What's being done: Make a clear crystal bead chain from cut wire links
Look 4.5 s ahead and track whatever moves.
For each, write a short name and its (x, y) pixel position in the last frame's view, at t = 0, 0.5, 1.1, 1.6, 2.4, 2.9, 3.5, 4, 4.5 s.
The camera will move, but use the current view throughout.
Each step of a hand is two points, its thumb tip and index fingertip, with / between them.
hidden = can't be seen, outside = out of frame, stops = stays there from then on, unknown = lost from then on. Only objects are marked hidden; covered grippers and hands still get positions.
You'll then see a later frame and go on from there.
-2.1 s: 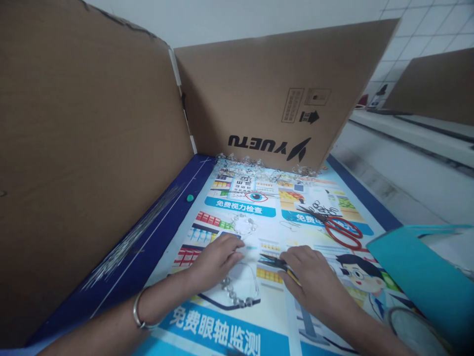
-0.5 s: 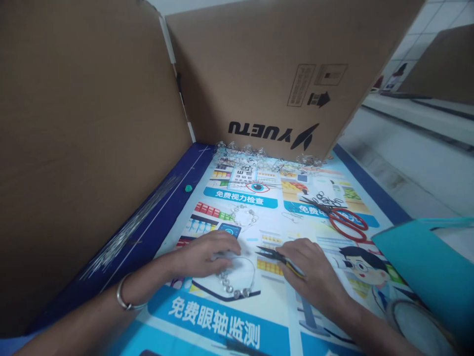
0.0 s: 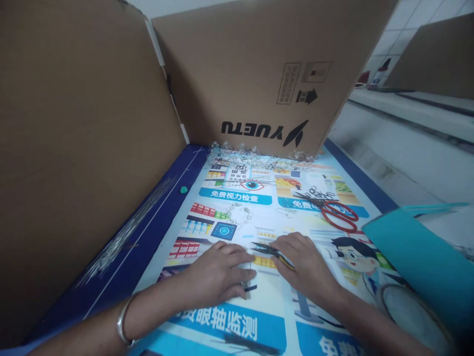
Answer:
yellow-handled pliers: (275, 252) (272, 256) (270, 269) (270, 270) (270, 267) (271, 267) (277, 255) (275, 255) (270, 261)
clear crystal bead chain: (238, 280) (236, 275) (238, 276) (238, 276) (240, 276) (240, 277) (243, 279) (243, 256) (234, 266)
left hand: (251, 299)/(259, 278) (233, 251)/(234, 251) (229, 249)/(228, 255) (220, 256)/(223, 260) (227, 252)/(231, 254) (232, 249)/(232, 255) (250, 312)/(263, 261) (242, 263)/(243, 241) (233, 295)/(245, 248)
right hand: (277, 255)/(271, 249) (278, 259)/(269, 251) (281, 278)/(271, 271) (284, 278)/(276, 277) (282, 274)/(273, 273) (277, 270)/(267, 263) (279, 259)/(272, 250) (280, 259)/(272, 250) (277, 264)/(266, 255)

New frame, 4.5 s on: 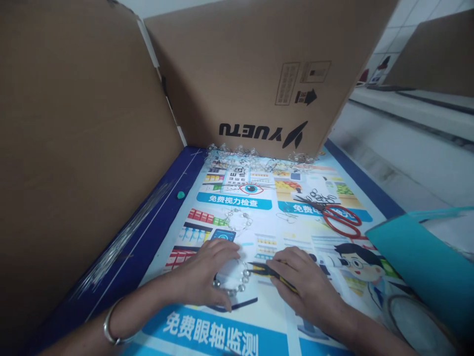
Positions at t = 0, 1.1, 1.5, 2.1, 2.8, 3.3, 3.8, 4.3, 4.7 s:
yellow-handled pliers: (270, 272) (276, 262) stops
clear crystal bead chain: (233, 279) (235, 270) stops
left hand: (232, 311)/(244, 258) (222, 263)/(227, 255) (223, 251)/(226, 254) (221, 245)/(231, 240) (231, 230)/(240, 222) outside/(254, 340) outside (238, 336)/(244, 338) outside
right hand: (278, 275)/(266, 265) (279, 269)/(271, 256) (279, 267)/(274, 254) (280, 266)/(272, 255) (283, 265)/(274, 257) (282, 265)/(274, 255) stops

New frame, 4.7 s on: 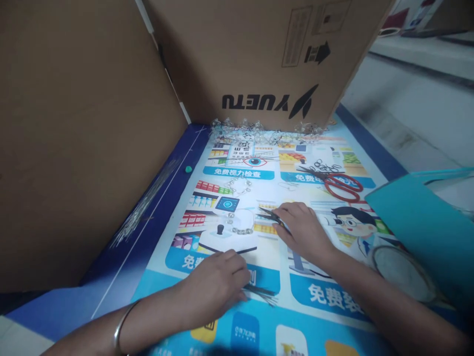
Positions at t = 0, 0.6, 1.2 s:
left hand: (249, 294)/(245, 286) (244, 291)/(244, 290) (237, 292)/(240, 292)

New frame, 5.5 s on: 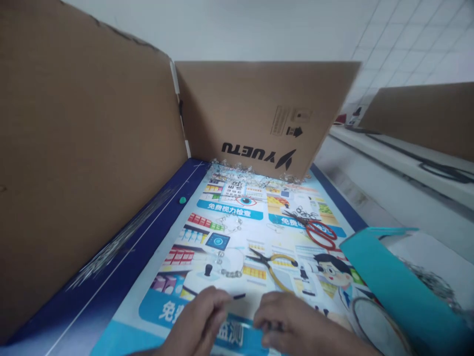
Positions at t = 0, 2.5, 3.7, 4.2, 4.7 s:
small bunch of long thin wires: hidden (150, 202) (153, 205) (153, 202) (120, 192)
left hand: (224, 311)/(230, 303) (140, 224)/(135, 217) (139, 223)/(134, 217) (139, 216)/(141, 218) (136, 218)/(138, 216)

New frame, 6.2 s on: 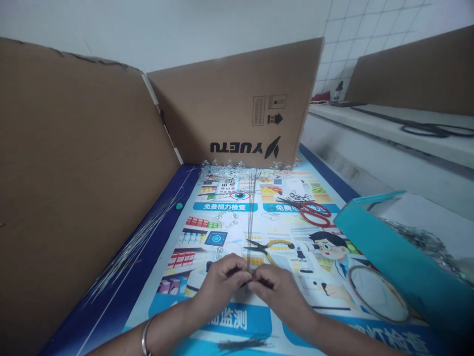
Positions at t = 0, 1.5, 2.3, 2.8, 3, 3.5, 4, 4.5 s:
red-handled scissors: (307, 210) (307, 210) (307, 210) (307, 210) (301, 206) (304, 209) (312, 259) (299, 306)
small bunch of long thin wires: (251, 229) (256, 229) (268, 225) (254, 224) (251, 223) (252, 215) (255, 221) (265, 237)
left hand: (249, 272)/(246, 279) (248, 277)/(245, 284) (251, 276)/(249, 283) (248, 269)/(243, 275) (245, 267)/(241, 272) (247, 268)/(240, 272) (248, 273)/(239, 276) (250, 292)/(244, 289)
right hand: (253, 282)/(259, 292) (262, 283)/(264, 295) (259, 272)/(258, 279) (273, 246)/(268, 251) (310, 219)/(298, 214) (303, 212)/(303, 207) (299, 259)/(293, 247) (274, 316)/(277, 305)

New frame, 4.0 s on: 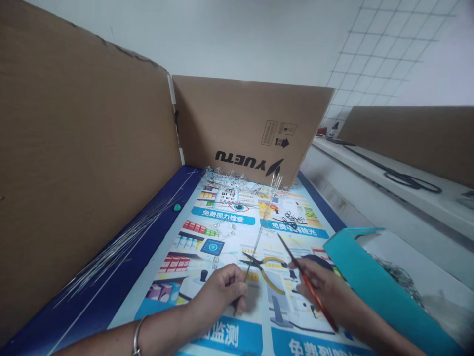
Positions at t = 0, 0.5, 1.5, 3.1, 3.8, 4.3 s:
red-handled scissors: (306, 280) (294, 326) (286, 322) hidden (273, 303) (269, 296)
small bunch of long thin wires: (260, 235) (270, 253) (275, 266) (267, 268) (265, 273) (264, 273)
left hand: (250, 286)/(239, 289) (253, 306)/(244, 303) (256, 315)/(246, 312) (248, 319)/(245, 319) (250, 319)/(244, 325) (249, 320)/(245, 325)
right hand: (297, 279)/(290, 266) (276, 332)/(276, 322) (271, 328)/(273, 324) unknown

